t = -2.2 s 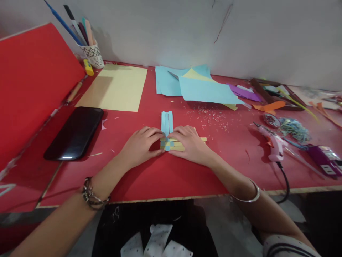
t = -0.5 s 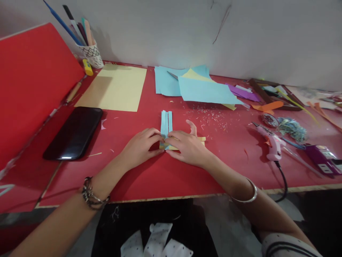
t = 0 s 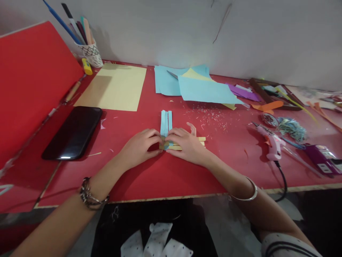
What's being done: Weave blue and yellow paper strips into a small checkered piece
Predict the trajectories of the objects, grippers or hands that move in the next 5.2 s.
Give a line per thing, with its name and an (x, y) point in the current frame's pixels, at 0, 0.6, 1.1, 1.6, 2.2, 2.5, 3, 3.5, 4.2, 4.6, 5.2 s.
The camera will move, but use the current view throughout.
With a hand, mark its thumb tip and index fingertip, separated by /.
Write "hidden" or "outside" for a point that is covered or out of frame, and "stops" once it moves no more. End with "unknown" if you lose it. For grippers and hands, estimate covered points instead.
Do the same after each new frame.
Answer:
left hand: (160, 149)/(162, 148) (161, 149)/(161, 149) (161, 148)/(163, 146) (159, 148)/(159, 150) (161, 149)/(162, 143) (162, 150)/(165, 138) (162, 149)/(164, 142) (162, 149)/(165, 145) stops
right hand: (167, 148)/(164, 145) (167, 148)/(164, 145) (167, 149)/(165, 144) (167, 147)/(164, 143) (169, 148)/(166, 140) (169, 149)/(166, 138) (170, 151)/(167, 141) (173, 150)/(171, 141) (173, 149)/(170, 143) stops

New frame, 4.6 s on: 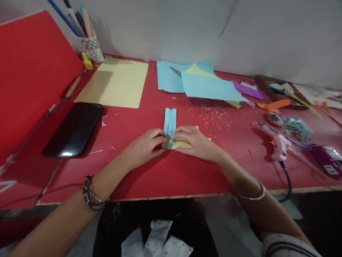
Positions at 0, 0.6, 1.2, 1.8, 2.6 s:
left hand: (165, 148)/(168, 146) (169, 148)/(168, 144) (166, 154)/(170, 151) (169, 141)/(175, 141) (178, 147)/(170, 149)
right hand: (175, 148)/(171, 144) (172, 149)/(170, 142) (175, 148)/(169, 140) (197, 137)/(196, 138) (182, 141)/(174, 136)

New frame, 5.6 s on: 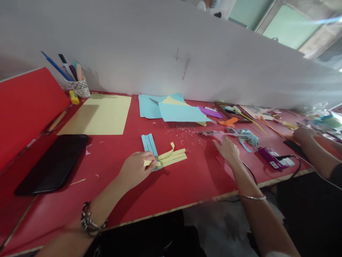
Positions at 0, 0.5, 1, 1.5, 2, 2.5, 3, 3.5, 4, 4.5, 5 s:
pink hot glue gun: (219, 136) (237, 135) (213, 143) (184, 152) (180, 153) (186, 152) (192, 149) (200, 147) (209, 146) (224, 142) (220, 143)
left hand: (155, 159)/(153, 168) (155, 159)/(154, 168) (154, 157)/(153, 167) (149, 154)/(150, 162) (147, 152)/(149, 160) (148, 153)/(150, 161) (151, 155)/(151, 163) stops
right hand: (215, 139)/(219, 138) (230, 138)/(238, 137) unknown

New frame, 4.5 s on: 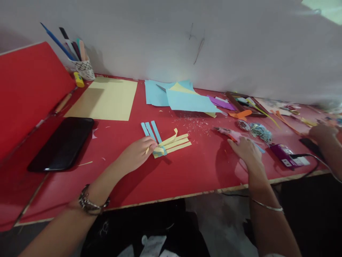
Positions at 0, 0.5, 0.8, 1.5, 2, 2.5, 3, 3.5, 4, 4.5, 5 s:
left hand: (157, 143)/(157, 152) (158, 144)/(158, 152) (163, 156)/(158, 149) (159, 157)/(161, 145) stops
right hand: (229, 139)/(236, 137) (156, 151)/(149, 142) (173, 140)/(170, 143) (190, 141)/(186, 143) (191, 141)/(187, 142) (177, 159)/(169, 153) (175, 160)/(168, 154) (176, 160)/(170, 151) (182, 156)/(179, 147) (189, 144)/(190, 139) (194, 137)/(191, 133)

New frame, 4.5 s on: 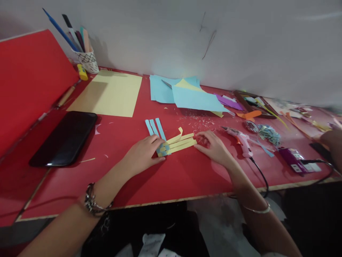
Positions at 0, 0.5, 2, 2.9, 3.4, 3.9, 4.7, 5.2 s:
pink hot glue gun: (241, 138) (241, 138) (241, 138) (241, 138) (245, 132) (249, 126) (190, 138) (226, 137)
left hand: (164, 158)/(165, 146) (164, 158)/(165, 146) (159, 158)/(163, 146) (161, 143)/(158, 145) (154, 136)/(155, 146) (151, 134)/(152, 145) (150, 134)/(145, 148) (151, 134)/(149, 148)
right hand: (195, 145)/(195, 140) (200, 138)/(197, 134) (173, 148)/(176, 148) (165, 142)/(155, 131) unknown

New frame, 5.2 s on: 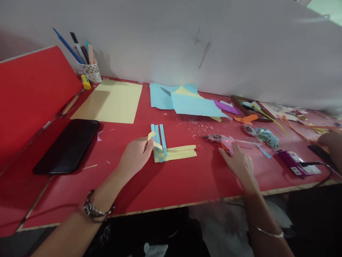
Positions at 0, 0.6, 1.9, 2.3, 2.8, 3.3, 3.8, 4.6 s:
pink hot glue gun: (225, 141) (227, 145) (227, 145) (227, 145) (229, 140) (193, 140) (187, 143) (191, 142)
right hand: (221, 149)/(227, 145) (169, 161)/(163, 150) (168, 160)/(160, 149) (216, 143)/(213, 144) (231, 145)/(229, 146) (190, 153)/(195, 142) (187, 155)/(191, 147) (195, 153)/(194, 148)

